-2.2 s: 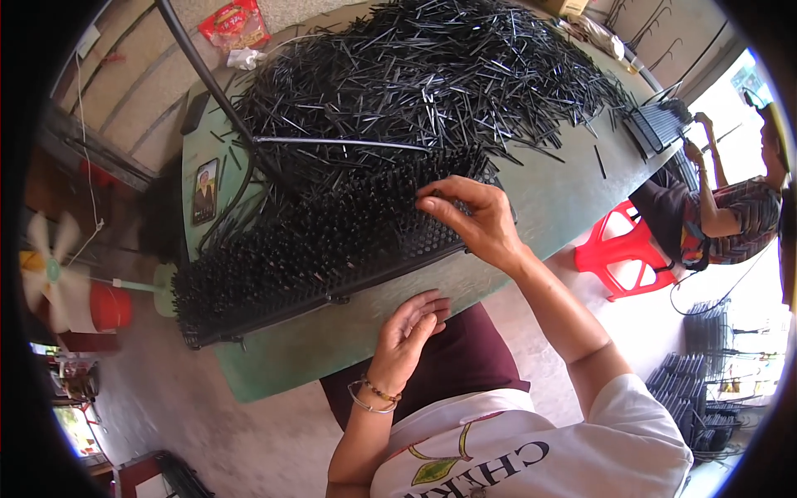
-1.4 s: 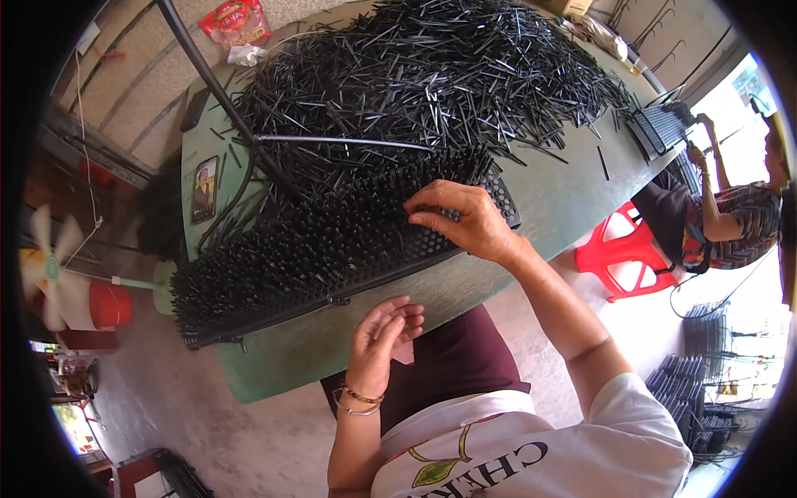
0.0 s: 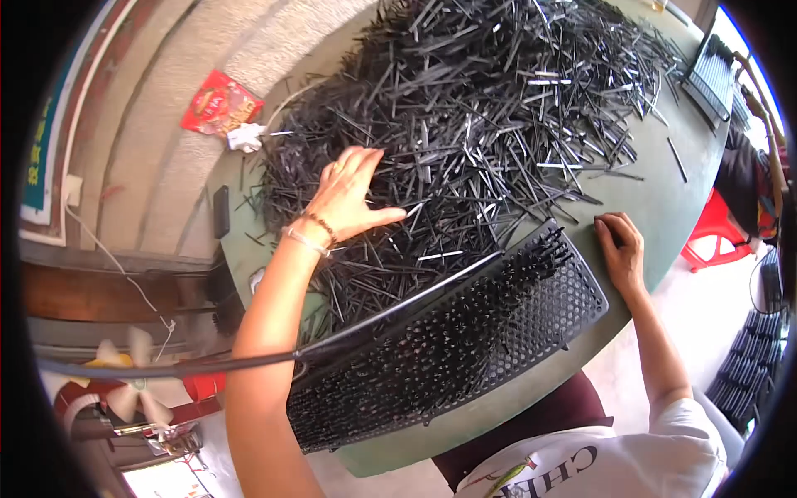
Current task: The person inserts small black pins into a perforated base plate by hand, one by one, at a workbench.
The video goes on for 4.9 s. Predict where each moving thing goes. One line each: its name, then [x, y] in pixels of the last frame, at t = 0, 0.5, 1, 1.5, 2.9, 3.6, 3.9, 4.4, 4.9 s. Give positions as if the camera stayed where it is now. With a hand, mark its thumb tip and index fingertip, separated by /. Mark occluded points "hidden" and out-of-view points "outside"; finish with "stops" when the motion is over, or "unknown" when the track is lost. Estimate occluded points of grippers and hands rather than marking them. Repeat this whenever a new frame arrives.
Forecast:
bundle of black pins: hidden hidden hidden hidden [334, 177] [304, 150] [274, 149] [272, 176] [242, 194]
left hand: [396, 216]/[376, 152] [409, 191]/[393, 148] [406, 188]/[395, 153] [411, 195]/[398, 162] [324, 146]/[335, 149] [325, 142]/[315, 135] [266, 130]/[269, 129] [261, 148]/[277, 159] [228, 164]/[238, 171]
right hand: [602, 223]/[602, 219] [599, 224]/[598, 221] [597, 227]/[598, 223] [596, 229]/[596, 223] [598, 226]/[599, 223] [601, 226]/[601, 224] [623, 232]/[589, 219] [591, 245]/[573, 235] [586, 252]/[566, 226]

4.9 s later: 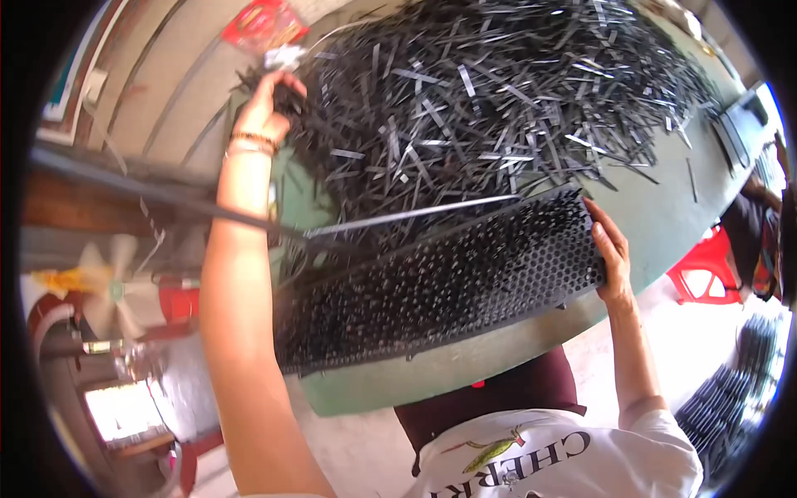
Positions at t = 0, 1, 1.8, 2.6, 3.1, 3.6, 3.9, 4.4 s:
bundle of black pins: [286, 100] [328, 395] [411, 373] [414, 358] [417, 367] [421, 360] [422, 368] [411, 366]
black perforated base plate with hanger rod: [442, 286] [414, 277] stops
left hand: [280, 68]/[288, 77] [344, 384]/[336, 370] [442, 368]/[437, 362] [422, 349]/[411, 344] [426, 357]/[409, 350] [434, 353]/[418, 343] [433, 362]/[422, 354] [428, 355]/[431, 355]
right hand: [599, 226]/[584, 203] [518, 334]/[481, 330] [476, 349]/[475, 318] [462, 374]/[456, 363] [453, 366]/[448, 356] [423, 410]/[402, 398] [434, 422]/[422, 418] [543, 243]/[549, 212]

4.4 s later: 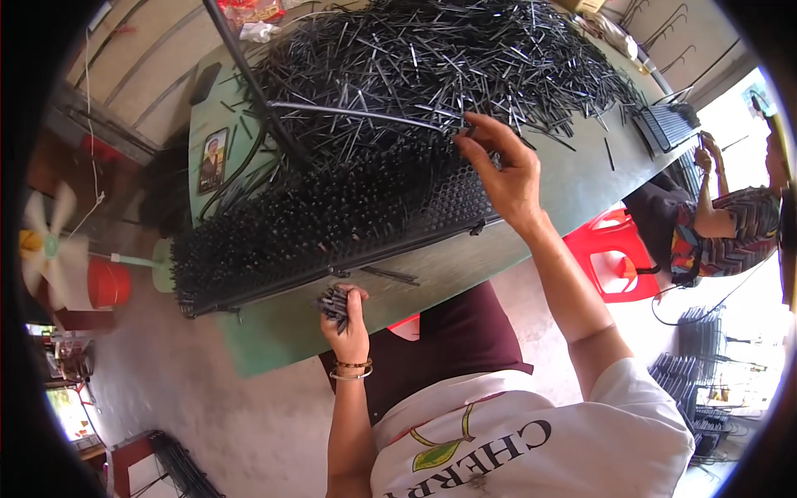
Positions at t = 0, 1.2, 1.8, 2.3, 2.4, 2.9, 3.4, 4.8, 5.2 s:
bundle of black pins: [336, 305] [422, 270] [442, 253] [446, 246] [446, 249] [451, 259] [446, 261] [468, 257] [466, 255]
left hand: [354, 291]/[357, 293] [447, 276]/[451, 264] [470, 256]/[468, 244] [471, 249]/[470, 240] [472, 251]/[469, 242] [473, 258]/[473, 253] [467, 259]/[469, 256] [488, 271]/[487, 269] [487, 255]/[490, 253]
right hand: [465, 145]/[469, 115] [445, 247]/[443, 246] [477, 224]/[465, 224] [473, 221]/[466, 215] [472, 222]/[468, 218] [491, 136]/[487, 129] [481, 147]/[481, 137] [484, 193]/[472, 199] [506, 138]/[506, 126]

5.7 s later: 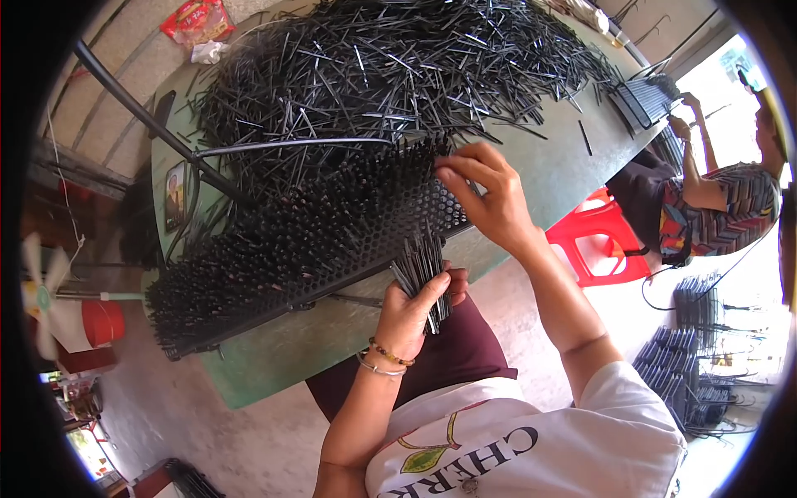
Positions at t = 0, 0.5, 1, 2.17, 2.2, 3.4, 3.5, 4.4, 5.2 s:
left hand: [445, 275]/[449, 268] [440, 268]/[446, 257] [443, 271]/[450, 268] [436, 281]/[441, 272] [434, 279]/[440, 271] [447, 281]/[451, 270] [445, 279]/[449, 269] [432, 271]/[437, 257] [436, 269]/[440, 259]
right hand: [439, 186]/[440, 172] [451, 236]/[444, 231] [468, 140]/[459, 128] [437, 183]/[428, 177] [438, 170]/[428, 164] [426, 223]/[421, 223] [434, 197]/[427, 194] [431, 237]/[434, 225] [446, 153]/[445, 137]

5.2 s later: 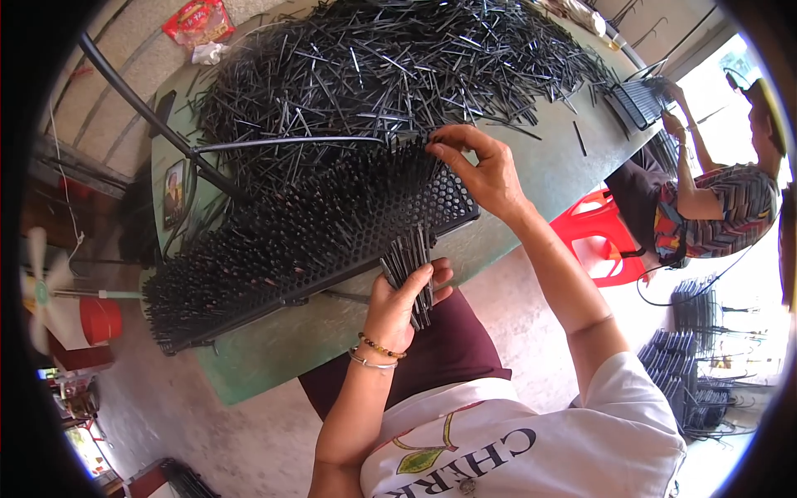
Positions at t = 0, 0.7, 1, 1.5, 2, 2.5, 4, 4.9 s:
right hand: [437, 151]/[437, 135] [435, 165]/[429, 149] [435, 163]/[430, 148] [439, 181]/[438, 162] [441, 211]/[437, 206] [448, 155]/[448, 140] [416, 236]/[419, 232] [406, 169]/[403, 157]

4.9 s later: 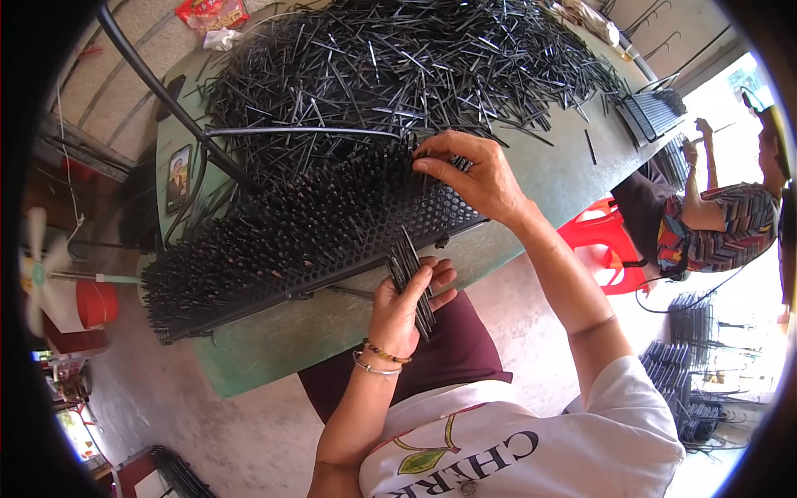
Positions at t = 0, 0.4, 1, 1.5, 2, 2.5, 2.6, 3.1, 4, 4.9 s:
bundle of black pins: [411, 278] [410, 278] [413, 276] [414, 277] [419, 278] [417, 274] [420, 273] [413, 270] [409, 255] [418, 274]
left hand: [426, 268]/[435, 263] [426, 268]/[435, 263] [429, 267]/[437, 259] [430, 268]/[437, 258] [433, 265]/[440, 251] [431, 263]/[442, 250] [432, 263]/[443, 251] [428, 252]/[438, 243] [429, 254]/[431, 257] [435, 262]/[446, 268]
right hand: [423, 166]/[420, 155] [425, 172]/[421, 161] [419, 180]/[413, 164] [414, 186]/[408, 168] [418, 181]/[418, 165] [434, 232]/[441, 229] [435, 236]/[442, 241] [455, 163]/[454, 158] [449, 191]/[449, 190] [456, 158]/[454, 145]

